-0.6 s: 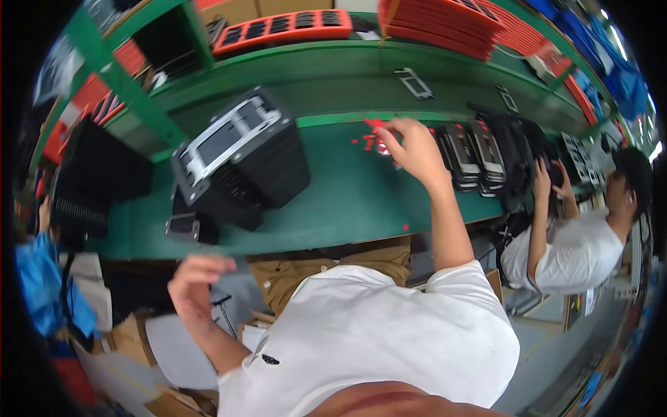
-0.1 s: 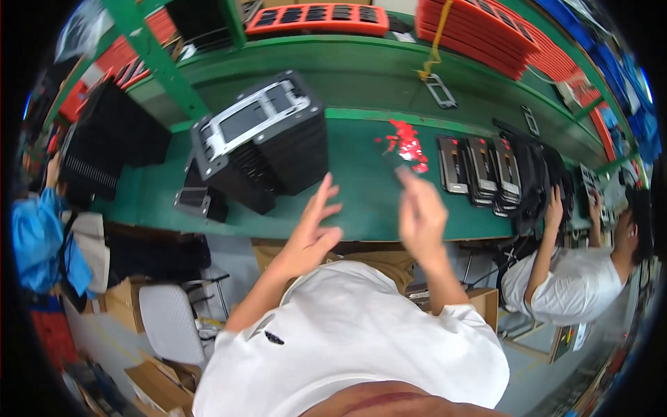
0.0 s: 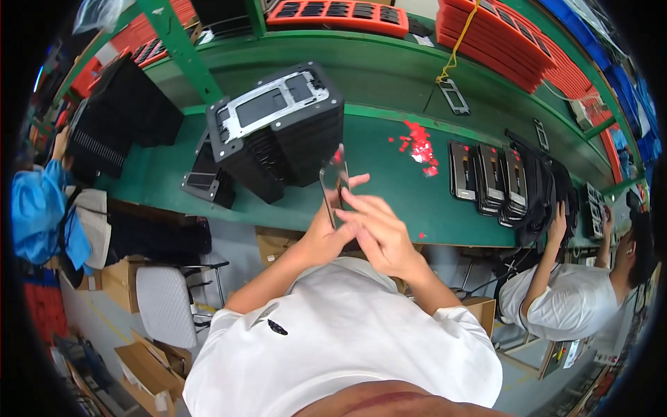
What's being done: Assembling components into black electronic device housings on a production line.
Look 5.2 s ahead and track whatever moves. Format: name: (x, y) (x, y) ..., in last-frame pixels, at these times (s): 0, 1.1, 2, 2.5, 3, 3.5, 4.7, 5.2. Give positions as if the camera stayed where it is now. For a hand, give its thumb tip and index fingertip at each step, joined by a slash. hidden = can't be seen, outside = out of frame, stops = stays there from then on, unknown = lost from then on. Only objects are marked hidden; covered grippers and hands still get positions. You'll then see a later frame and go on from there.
glass phone screen panel: (333, 186) (298, 181) (277, 92) (273, 96) (277, 102) (277, 102) (202, 168) (204, 162)
black plastic fixture tray: (274, 109) (274, 109) (274, 109) (274, 109) (274, 109) (274, 109) (203, 170) (207, 165)
silver metal phone frame: (453, 96) (453, 96) (453, 96) (453, 96) (453, 96) (453, 96) (453, 96) (359, 89)
thin metal tool on a yellow cord: (430, 96) (430, 96) (430, 96) (430, 96) (371, 112) (293, 139) (456, 77) (393, 59)
left hand: (359, 226)/(346, 174) (253, 197)/(305, 174) (274, 109)/(259, 60) (270, 117)/(251, 69) (231, 137)/(231, 106) (236, 141)/(243, 102) (213, 190)/(187, 163) (220, 191)/(189, 161)
right hand: (357, 224)/(344, 210) (332, 228)/(307, 214) (327, 73)/(321, 63) (317, 84)/(320, 67) (342, 83)/(350, 59) (367, 120)/(348, 151) (447, 72)/(455, 65) (372, 79)/(376, 74)

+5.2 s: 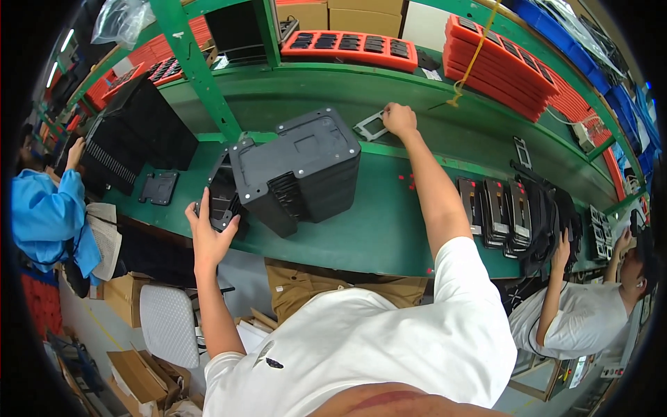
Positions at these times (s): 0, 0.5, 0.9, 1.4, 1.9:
silver metal phone frame: (373, 125) (352, 104) (290, 142) (283, 147) (286, 149)
left hand: (235, 221)/(205, 188) (237, 220)/(206, 188) (238, 200)/(203, 158) (291, 188)/(258, 158) (227, 270)/(232, 279)
right hand: (385, 114)/(389, 109) (366, 110)/(373, 114) (316, 128)/(331, 127) (301, 139)/(316, 138) (463, 212)/(472, 200)

